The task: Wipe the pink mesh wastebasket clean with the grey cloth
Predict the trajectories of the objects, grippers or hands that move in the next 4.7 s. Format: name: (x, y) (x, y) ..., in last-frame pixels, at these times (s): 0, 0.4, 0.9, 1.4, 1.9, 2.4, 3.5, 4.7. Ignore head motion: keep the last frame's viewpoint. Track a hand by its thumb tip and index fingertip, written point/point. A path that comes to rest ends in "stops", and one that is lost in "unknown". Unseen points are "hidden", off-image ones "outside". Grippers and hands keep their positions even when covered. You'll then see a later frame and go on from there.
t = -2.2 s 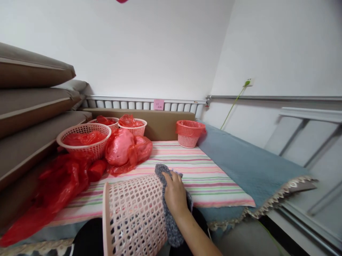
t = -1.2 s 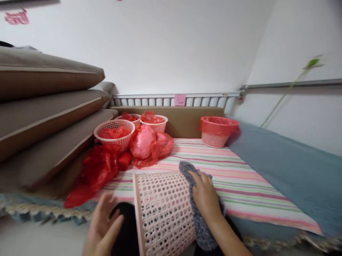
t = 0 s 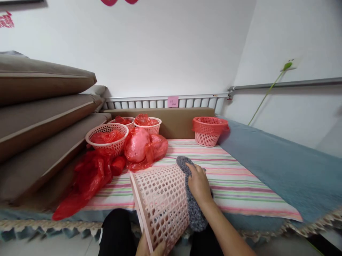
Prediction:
pink mesh wastebasket: (162, 203) (160, 208) (162, 202) (164, 197) (155, 175) (154, 173) (151, 174) (153, 168)
grey cloth: (192, 194) (180, 198) (170, 203) (206, 215) (206, 214) (162, 222) (153, 197) (144, 194)
left hand: (163, 229)/(157, 208) (158, 223)/(152, 206) (164, 228)/(159, 208) (158, 216)/(154, 197) (163, 165)/(152, 157) (155, 185)/(151, 178) (147, 197)/(152, 181) (147, 190)/(153, 185)
right hand: (193, 175)/(187, 162) (177, 183)/(168, 169) (168, 180)/(159, 170) (208, 192)/(202, 185) (204, 204)/(195, 196) (172, 224)/(160, 208) (166, 207)/(166, 202) (169, 198)/(172, 185)

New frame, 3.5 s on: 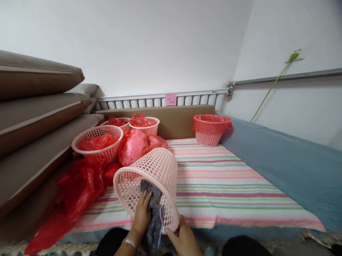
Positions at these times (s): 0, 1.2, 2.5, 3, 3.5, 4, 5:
pink mesh wastebasket: (150, 185) (151, 178) (167, 194) (166, 192) (180, 191) (174, 179) (174, 185)
grey cloth: (153, 212) (142, 209) (169, 226) (163, 228) (161, 222) (171, 178) (165, 182)
left hand: (146, 214)/(151, 192) (146, 205)/(153, 196) (168, 220)/(177, 206) (146, 236)/(149, 224) (148, 202)/(150, 197) (148, 188)/(150, 183) (144, 187)/(145, 180)
right hand: (169, 227)/(170, 220) (173, 215)/(175, 197) (181, 255)/(180, 249) (167, 233)/(165, 207) (167, 212)/(163, 195) (172, 169)/(172, 165) (165, 173)/(171, 166)

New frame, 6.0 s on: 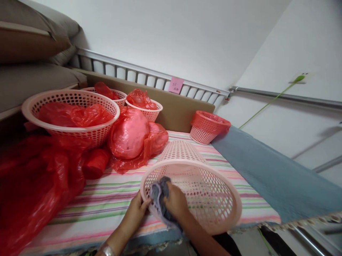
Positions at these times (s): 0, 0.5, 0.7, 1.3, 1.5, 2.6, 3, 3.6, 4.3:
grey cloth: (162, 201) (163, 201) (171, 178) (159, 212) (160, 211) (166, 205) hidden hidden (166, 188)
left hand: (151, 197)/(152, 192) (152, 196)/(152, 195) (152, 196)/(152, 197) (151, 198)/(152, 195) (151, 200)/(153, 195) (154, 201)/(156, 191) (143, 197)/(147, 191) (153, 200)/(156, 197) (153, 199)/(157, 198)
right hand: (168, 195)/(166, 182) (169, 195)/(164, 180) (175, 172)/(172, 165) (165, 205)/(160, 194) (165, 201)/(160, 193) (169, 197)/(168, 185) unknown

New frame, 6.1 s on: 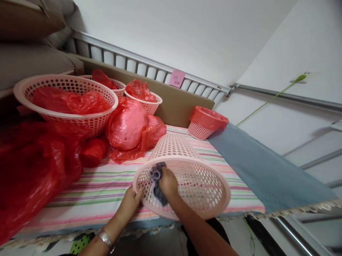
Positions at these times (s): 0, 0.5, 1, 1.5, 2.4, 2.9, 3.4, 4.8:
pink mesh wastebasket: (180, 177) (184, 179) (182, 178) (185, 184) (179, 176) (181, 177) (182, 176) (177, 176)
grey cloth: (159, 183) (163, 181) (164, 171) (155, 209) (159, 179) (157, 189) (164, 173) (164, 175)
left hand: (145, 185)/(147, 192) (146, 184)/(148, 185) (147, 187)/(147, 195) (146, 185)/(147, 190) (147, 193)/(147, 206) (146, 191)/(146, 198) (147, 187)/(147, 194) (142, 183)/(141, 189)
right hand: (164, 178)/(161, 170) (167, 172)/(166, 166) (168, 162)/(167, 158) (162, 199)/(157, 188) (160, 167)/(160, 161) (160, 180)/(158, 174) (165, 156)/(164, 155) (172, 170)/(167, 166)

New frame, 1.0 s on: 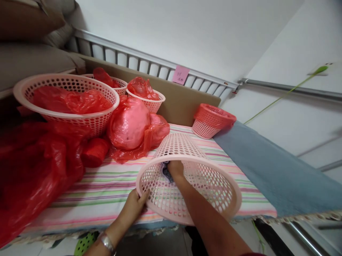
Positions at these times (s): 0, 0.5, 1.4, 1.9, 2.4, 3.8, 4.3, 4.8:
pink mesh wastebasket: (186, 179) (190, 187) (184, 178) (186, 178) (187, 178) (181, 177) (187, 178) (187, 178)
grey cloth: (167, 171) (158, 211) (162, 180) (160, 190) (168, 173) (167, 176) (169, 191) (181, 236)
left hand: (149, 189)/(150, 196) (148, 187)/(149, 192) (150, 195)/(149, 208) (149, 192)/(149, 199) (150, 189)/(150, 195) (145, 185)/(143, 191) (148, 210)/(146, 207) (164, 224)/(163, 210)
right hand: (171, 162)/(170, 158) (165, 200)/(160, 190) (163, 167)/(163, 161) (163, 181)/(161, 175) (169, 156)/(167, 154) (176, 171)/(170, 166) (183, 183)/(170, 183) (215, 206)/(194, 207)

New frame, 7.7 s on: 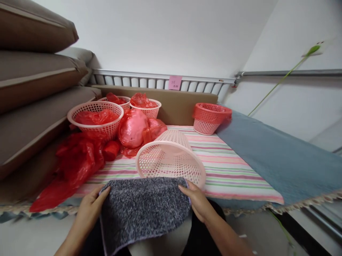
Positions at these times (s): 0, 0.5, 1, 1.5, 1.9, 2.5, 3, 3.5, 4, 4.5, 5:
grey cloth: (144, 210) (161, 202) (162, 218) (160, 166) (160, 167) (163, 164) (163, 164) (154, 181) (163, 161) (155, 182) (161, 167)
left hand: (113, 187)/(112, 183) (168, 201)/(167, 189) (153, 211)/(157, 203) (139, 168)/(139, 163) (144, 167)/(143, 163) (145, 167)/(148, 167) (146, 167)/(150, 167) (146, 168)/(149, 167) (146, 168)/(150, 167) (146, 168)/(150, 168) (141, 168)/(144, 165)
right hand: (179, 183)/(175, 177) (163, 193)/(164, 182) (171, 201)/(167, 191) (166, 166)/(169, 156) (153, 170)/(159, 161) (160, 161)/(161, 155) (162, 158)/(162, 153) (160, 181)/(155, 172) (163, 152)/(164, 149) (158, 180)/(154, 172) (160, 160)/(158, 156)

